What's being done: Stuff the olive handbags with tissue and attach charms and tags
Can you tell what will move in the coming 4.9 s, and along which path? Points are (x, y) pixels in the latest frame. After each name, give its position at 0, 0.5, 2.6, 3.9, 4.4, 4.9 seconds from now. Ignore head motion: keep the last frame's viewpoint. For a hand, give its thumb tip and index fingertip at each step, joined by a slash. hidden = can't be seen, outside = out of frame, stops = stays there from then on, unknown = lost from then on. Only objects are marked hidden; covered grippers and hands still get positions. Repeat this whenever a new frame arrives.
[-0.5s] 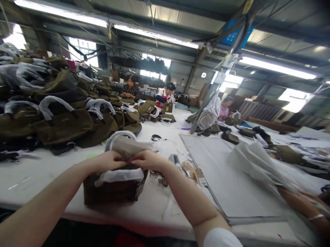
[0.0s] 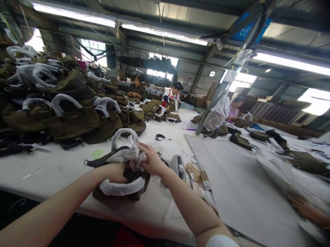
olive handbag with white-wrapped handles: (122, 180) (122, 180) (118, 185) (121, 188) (121, 186) (131, 186)
left hand: (130, 180)/(136, 172) (130, 173)/(130, 171) unknown
right hand: (141, 162)/(137, 146) (140, 168)/(140, 169) (133, 176)/(132, 172) (153, 161)/(150, 163) (158, 160)/(153, 161) (167, 162)/(163, 164)

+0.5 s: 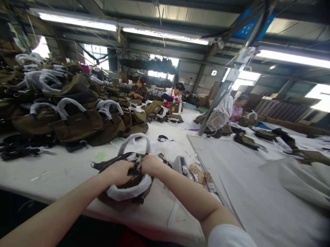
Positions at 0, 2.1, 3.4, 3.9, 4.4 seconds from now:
olive handbag with white-wrapped handles: (126, 182) (122, 187) (125, 190) (125, 188) (135, 189)
right hand: (144, 170)/(144, 171) (137, 178)/(135, 174) (156, 163)/(153, 165) (161, 162)/(157, 163) (170, 164)/(166, 165)

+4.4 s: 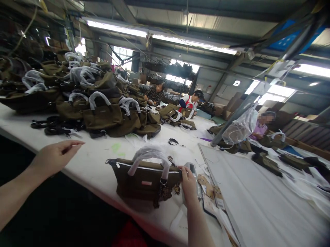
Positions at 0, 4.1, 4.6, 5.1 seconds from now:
olive handbag with white-wrapped handles: (145, 182) hidden outside outside
right hand: (182, 167)/(177, 167) (173, 200)/(172, 197) (165, 179)/(164, 179) (160, 177)/(160, 176)

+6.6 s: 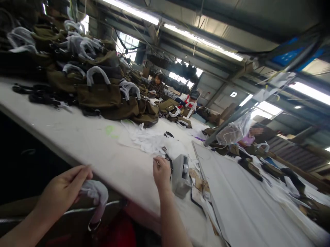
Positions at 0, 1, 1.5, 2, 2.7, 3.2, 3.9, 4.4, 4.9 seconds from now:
olive handbag with white-wrapped handles: (67, 221) (83, 227) (74, 228) (69, 217) (70, 210) (68, 211) (71, 209) (72, 206) (72, 207)
leopard-print charm: hidden (115, 235) (110, 240) (95, 246) (85, 244) outside (86, 246) (99, 243) (99, 243)
left hand: (89, 168)/(88, 178) (113, 156)/(109, 164) (74, 181)/(81, 167) (100, 226)/(102, 226) (99, 225)/(98, 230) (95, 229)/(94, 236) (99, 227)/(100, 231) (93, 222)/(100, 214) (92, 224)/(94, 228)
right hand: (154, 162)/(152, 160) (146, 194)/(139, 194) (103, 234)/(118, 221) (103, 230)/(99, 236) (107, 241)/outside (106, 239)/outside (108, 232)/outside (104, 227)/(106, 245) (104, 233)/(108, 244)

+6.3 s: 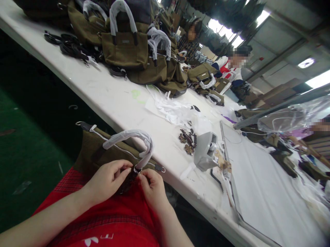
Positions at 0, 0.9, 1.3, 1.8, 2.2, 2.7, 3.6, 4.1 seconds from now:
olive handbag with white-wrapped handles: (113, 155) (116, 153) (117, 152) stops
leopard-print charm: (129, 183) (130, 178) (130, 181) (129, 182) (133, 179) (132, 183) (137, 182) (140, 181)
left hand: (131, 170)/(134, 168) (135, 179)/(136, 175) (133, 175)/(137, 174) (137, 168)/(136, 173) (136, 160)/(134, 161) (134, 170)/(136, 174) (142, 170)/(145, 171) (148, 161)/(148, 165)
right hand: (140, 175)/(137, 181) (142, 182)/(139, 188) (141, 181)/(137, 187) (139, 176)/(136, 181) (142, 176)/(139, 170) (142, 174)/(138, 175) (146, 169)/(144, 173) (160, 169)/(154, 173)

